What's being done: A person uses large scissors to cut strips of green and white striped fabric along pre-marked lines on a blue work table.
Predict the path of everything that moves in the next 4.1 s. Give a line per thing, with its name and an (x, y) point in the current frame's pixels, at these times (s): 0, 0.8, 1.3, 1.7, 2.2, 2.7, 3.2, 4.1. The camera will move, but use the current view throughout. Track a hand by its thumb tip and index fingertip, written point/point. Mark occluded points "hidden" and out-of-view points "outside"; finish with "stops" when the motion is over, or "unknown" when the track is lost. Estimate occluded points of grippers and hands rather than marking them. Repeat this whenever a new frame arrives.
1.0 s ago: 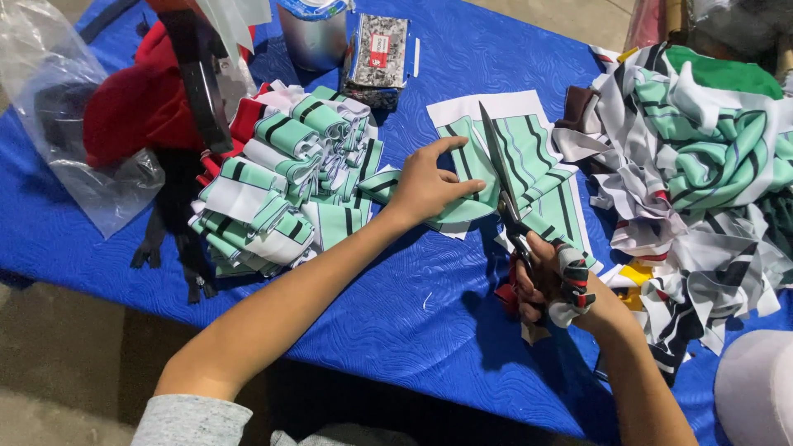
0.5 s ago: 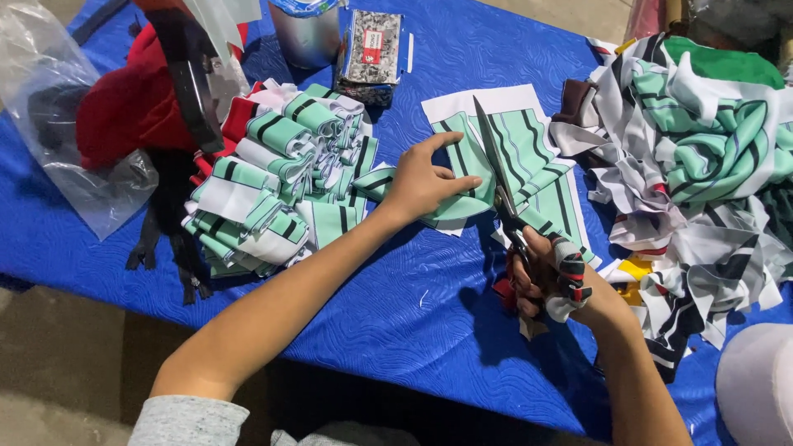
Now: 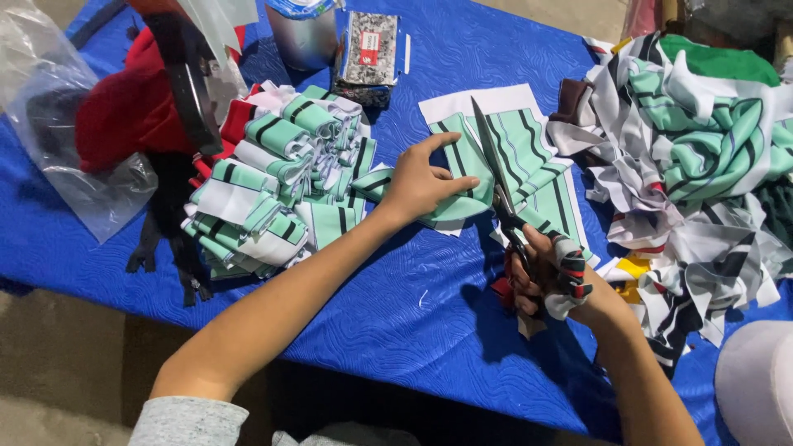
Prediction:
left hand: (477, 182)/(460, 133) (480, 186)/(463, 134) (478, 187)/(461, 134) (475, 187)/(460, 133) (463, 164)/(443, 122) (475, 160)/(474, 123) (472, 174)/(465, 149) (474, 144)/(456, 118)

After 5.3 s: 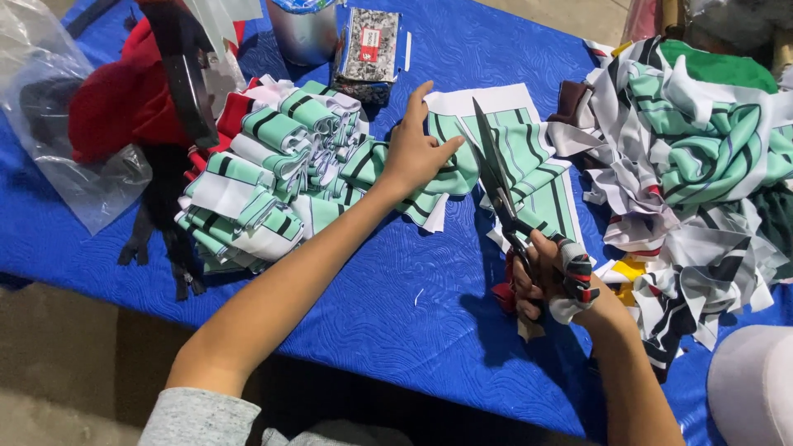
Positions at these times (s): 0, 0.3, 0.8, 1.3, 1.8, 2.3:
large scissors with cloth-wrapped handles: (509, 222) (505, 220) (503, 212) (502, 212) stops
right hand: (531, 234)/(533, 286) (531, 231)/(530, 283) (528, 219)/(529, 271) (524, 220)/(528, 269) (519, 218)/(524, 268) (510, 214)/(510, 257)

